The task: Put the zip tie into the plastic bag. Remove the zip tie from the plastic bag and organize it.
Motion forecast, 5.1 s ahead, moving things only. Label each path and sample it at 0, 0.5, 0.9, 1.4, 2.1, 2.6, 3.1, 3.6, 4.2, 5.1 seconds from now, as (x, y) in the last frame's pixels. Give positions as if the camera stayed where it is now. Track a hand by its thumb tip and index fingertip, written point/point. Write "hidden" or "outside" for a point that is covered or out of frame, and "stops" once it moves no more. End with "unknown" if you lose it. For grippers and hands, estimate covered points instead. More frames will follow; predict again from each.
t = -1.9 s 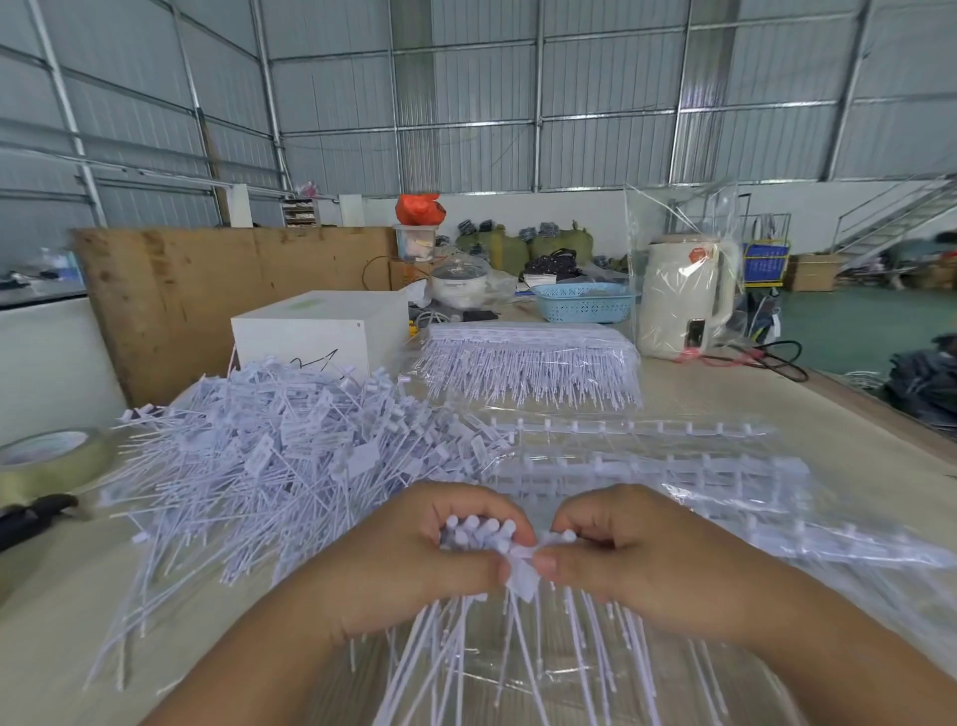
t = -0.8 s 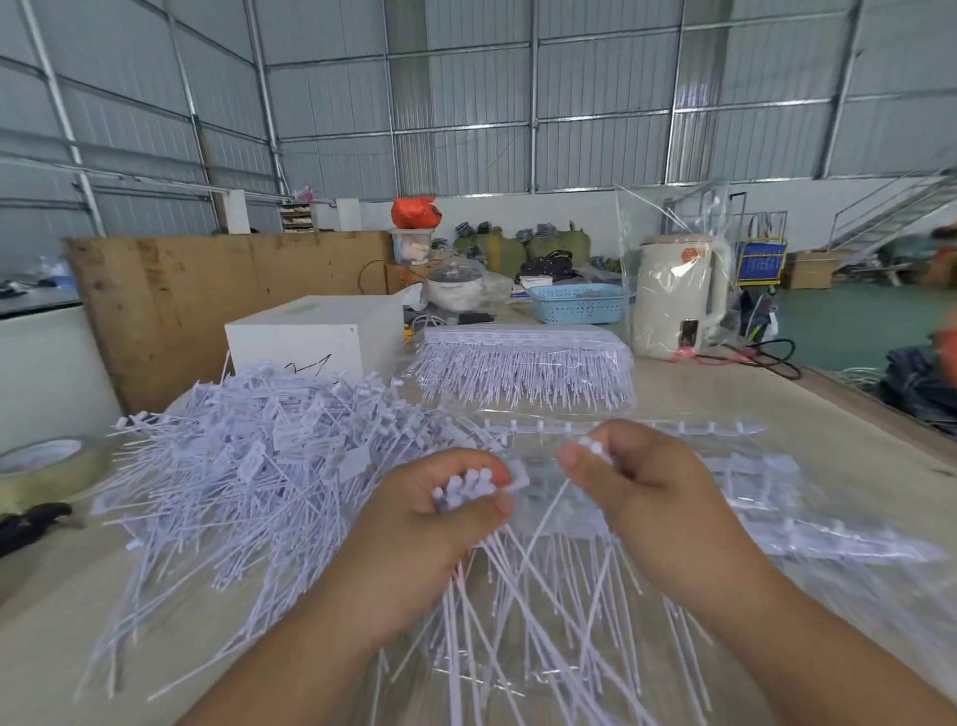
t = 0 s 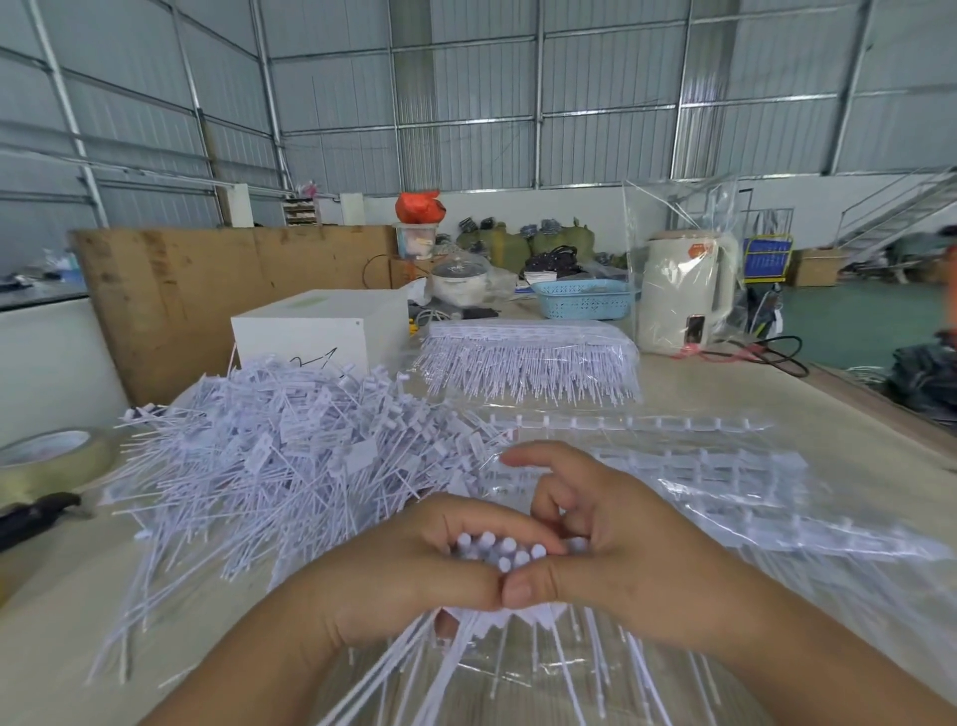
bunch of white zip ties: (501, 569) (472, 501) (465, 493) (495, 545) (511, 504) (565, 469) (378, 446) hidden hidden hidden
clear plastic bag: (725, 531) (725, 531) (725, 531) (725, 531) (725, 531) (725, 531) (703, 542) (759, 541) (690, 528) (692, 501)
left hand: (525, 590)/(570, 551) (526, 513)/(502, 498) (527, 497)/(504, 480) (525, 606)/(564, 511) (510, 442)/(515, 429) (604, 580)/(609, 544) (409, 468)/(378, 429) (451, 484)/(464, 448) (440, 477)/(441, 428) (418, 450)/(440, 450)
right hand: (503, 604)/(489, 465) (523, 493)/(556, 540) (522, 504)/(571, 543) (495, 564)/(477, 543) (492, 520)/(486, 505) (569, 446)/(569, 435) (491, 597)/(490, 509) (540, 460)/(567, 507) (553, 442)/(546, 481) (558, 480)/(601, 553)

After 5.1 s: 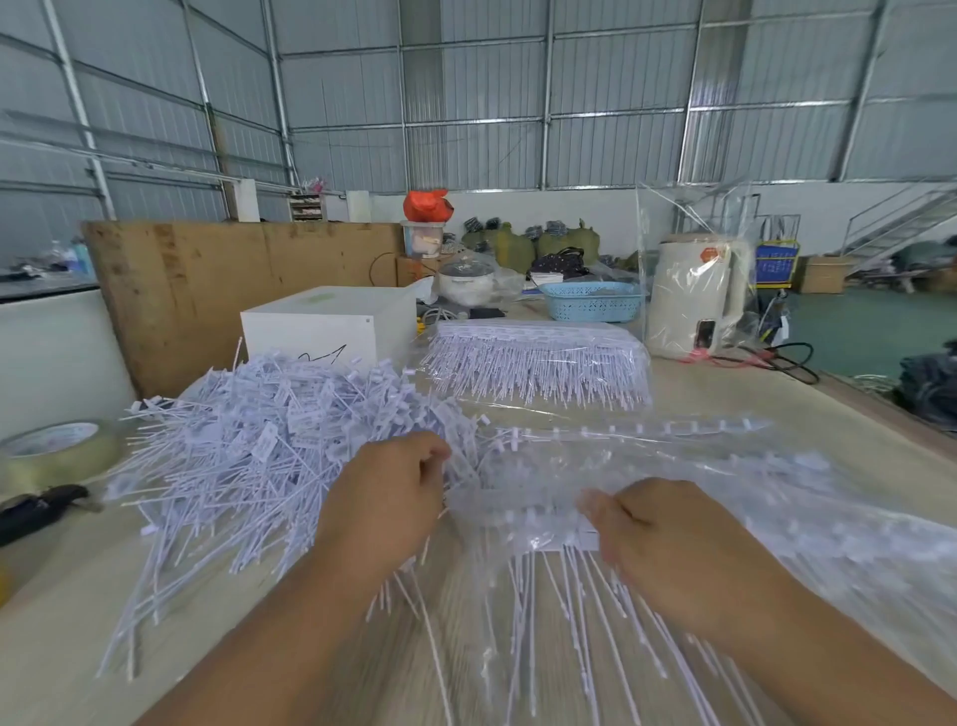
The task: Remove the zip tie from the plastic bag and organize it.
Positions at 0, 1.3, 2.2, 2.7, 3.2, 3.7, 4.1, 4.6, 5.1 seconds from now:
clear plastic bag: (733, 512) (856, 564) stops
strip of white zip ties: hidden (563, 569) (566, 495) (557, 468) (545, 507) (551, 500) (531, 458) (542, 503) (537, 520)
left hand: (431, 450)/(454, 451) (534, 535)/(555, 517) (559, 471)/(574, 471) (494, 441)/(511, 438) (519, 485)/(547, 487) (526, 461)/(543, 468) (491, 414)/(476, 427) (533, 413)/(544, 479) (575, 548)/(557, 540)
right hand: (576, 484)/(619, 559) (570, 531)/(542, 536) (561, 492)/(544, 485) (578, 476)/(657, 508) (579, 499)/(609, 516) (544, 519)/(579, 538) (543, 471)/(580, 506) (552, 505)/(600, 538) (537, 534)/(593, 570)

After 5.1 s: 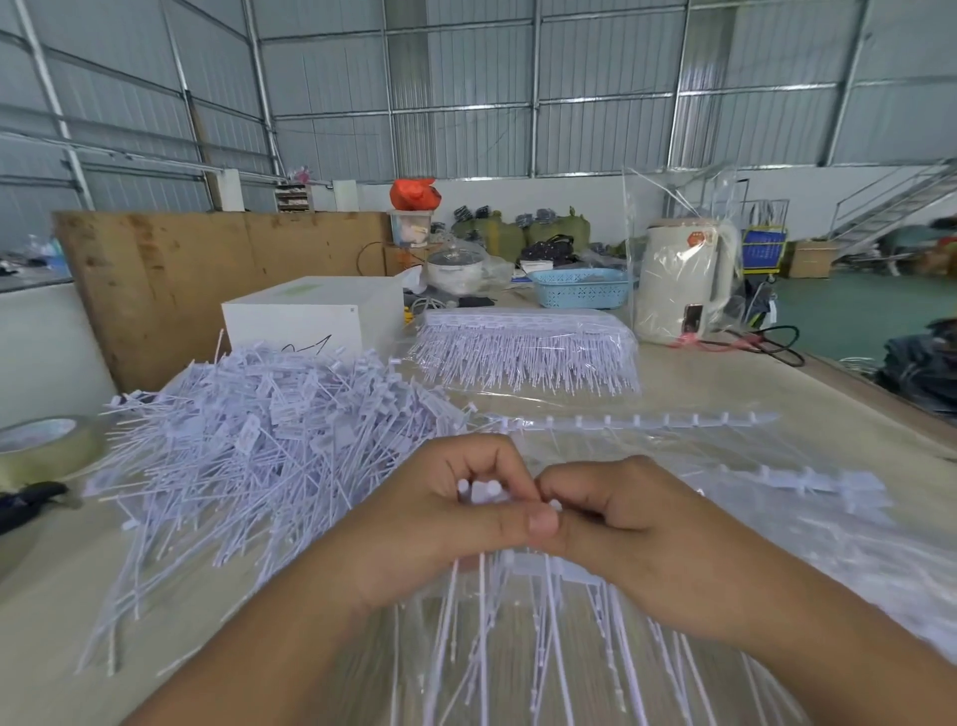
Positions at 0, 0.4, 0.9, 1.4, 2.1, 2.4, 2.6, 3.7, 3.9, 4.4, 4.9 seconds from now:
strip of white zip ties: (516, 506) (526, 501) (517, 515) (517, 459) (510, 513) (512, 501) (506, 489) (515, 483) (520, 507) (523, 495) (512, 478)
left hand: (554, 532)/(535, 525) (545, 519)/(527, 527) (537, 456)/(537, 524) (505, 388)/(505, 484) (538, 459)/(552, 500) (548, 526)/(529, 530) (557, 515)/(517, 528) (539, 496)/(585, 485) (555, 546)/(600, 517) (582, 557)/(525, 520) (583, 530)/(547, 489)
right hand: (517, 519)/(573, 554) (535, 519)/(579, 546) (536, 519)/(574, 544) (525, 445)/(595, 493) (523, 503)/(585, 532) (533, 514)/(568, 533) (531, 487)/(566, 505) (536, 491)/(529, 441) (533, 499)/(522, 448) (534, 502)/(606, 524) (553, 473)/(558, 452)

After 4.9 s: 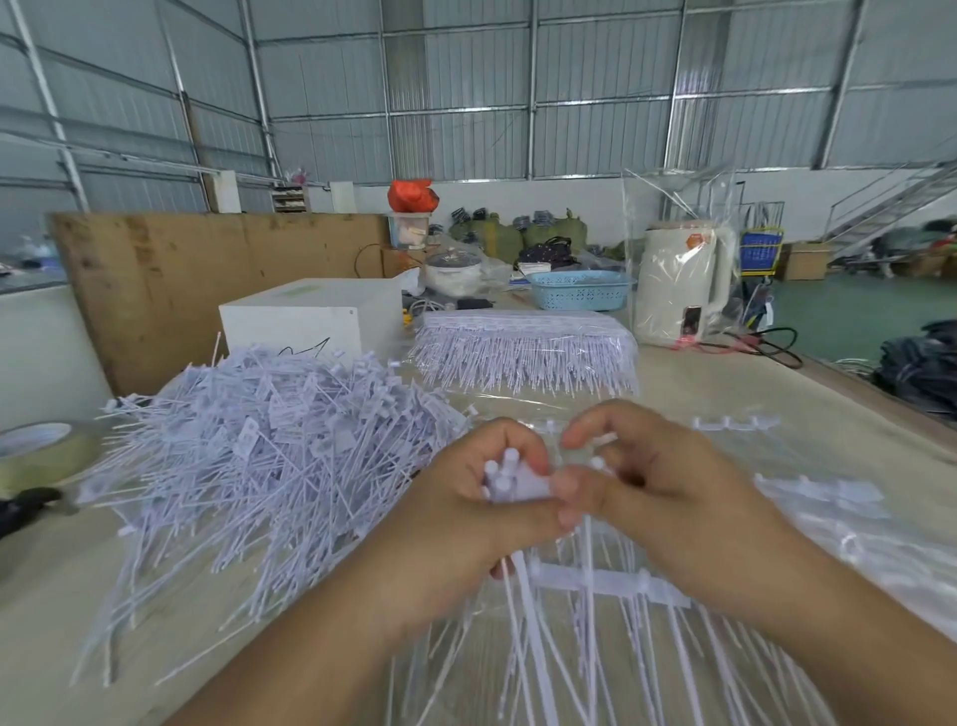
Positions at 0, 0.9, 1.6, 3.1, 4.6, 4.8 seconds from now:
strip of white zip ties: (516, 482) (509, 445) (518, 475) (525, 482) (517, 486) (526, 485)
left hand: (589, 535)/(552, 493) (555, 460)/(497, 467) (548, 500)/(540, 482) (555, 519)/(583, 479) (571, 501)/(555, 481) (577, 510)/(582, 465)
right hand: (559, 477)/(562, 456) (541, 453)/(590, 486) (549, 510)/(533, 433) (548, 515)/(523, 430) (587, 415)/(622, 456) (567, 448)/(563, 469)

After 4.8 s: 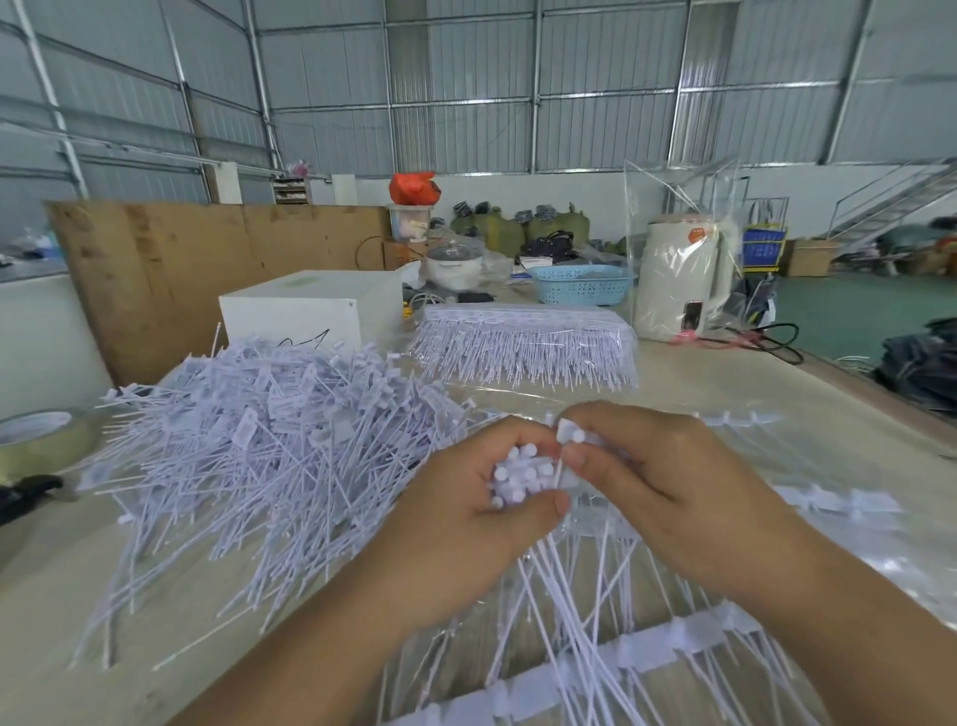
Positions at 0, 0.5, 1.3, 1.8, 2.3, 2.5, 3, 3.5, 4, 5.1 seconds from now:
strip of white zip ties: (523, 476) (485, 419) (495, 454) (498, 441) (497, 450) (490, 430) (493, 448) (470, 433) (503, 445) (492, 398)
left hand: (574, 501)/(579, 456) (503, 448)/(508, 424) (542, 472)/(522, 471) (536, 444)/(514, 449) (540, 472)/(514, 461) (523, 432)/(498, 426) (542, 456)/(523, 457) (507, 441)/(492, 425) (549, 473)/(535, 429) (551, 445)/(498, 386)
right hand: (564, 439)/(561, 460) (608, 391)/(616, 414) (609, 492)/(625, 499) (573, 401)/(606, 456) (538, 469)/(563, 501) (538, 425)/(553, 479) (539, 450)/(563, 484) (545, 437)/(565, 438) (534, 423)/(538, 422) (463, 477)/(433, 461)

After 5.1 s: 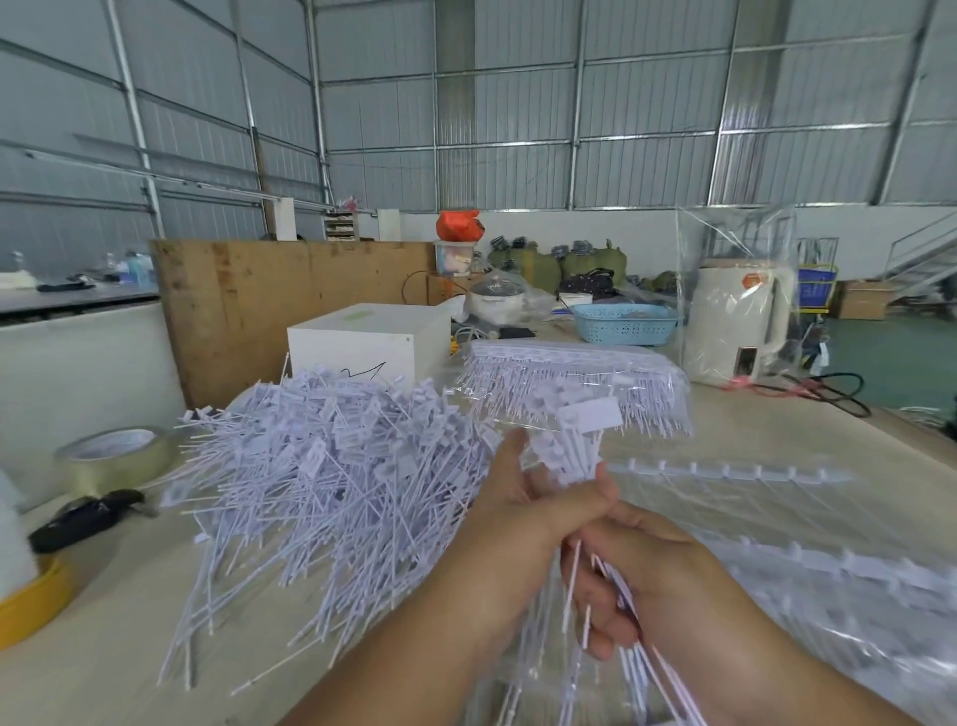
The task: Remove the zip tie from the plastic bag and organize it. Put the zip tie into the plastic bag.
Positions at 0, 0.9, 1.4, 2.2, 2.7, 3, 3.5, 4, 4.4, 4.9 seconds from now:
strip of white zip ties: (571, 449) (515, 383) (415, 404) hidden hidden hidden hidden hidden hidden hidden
strip of white zip ties: outside outside (654, 715) (579, 694) (577, 620) (596, 570) (617, 534) (625, 568) (616, 566) (610, 521)
left hand: (634, 502)/(568, 434) (539, 444)/(545, 499) (408, 436)/(383, 405) (453, 459)/(416, 412) (580, 571)/(572, 574) (586, 568)/(573, 582) (635, 532)/(621, 508) (629, 509)/(649, 540) (617, 544)/(608, 564) (651, 549)/(578, 564)
right hand: (550, 529)/(515, 509) (517, 603)/(527, 636) unknown

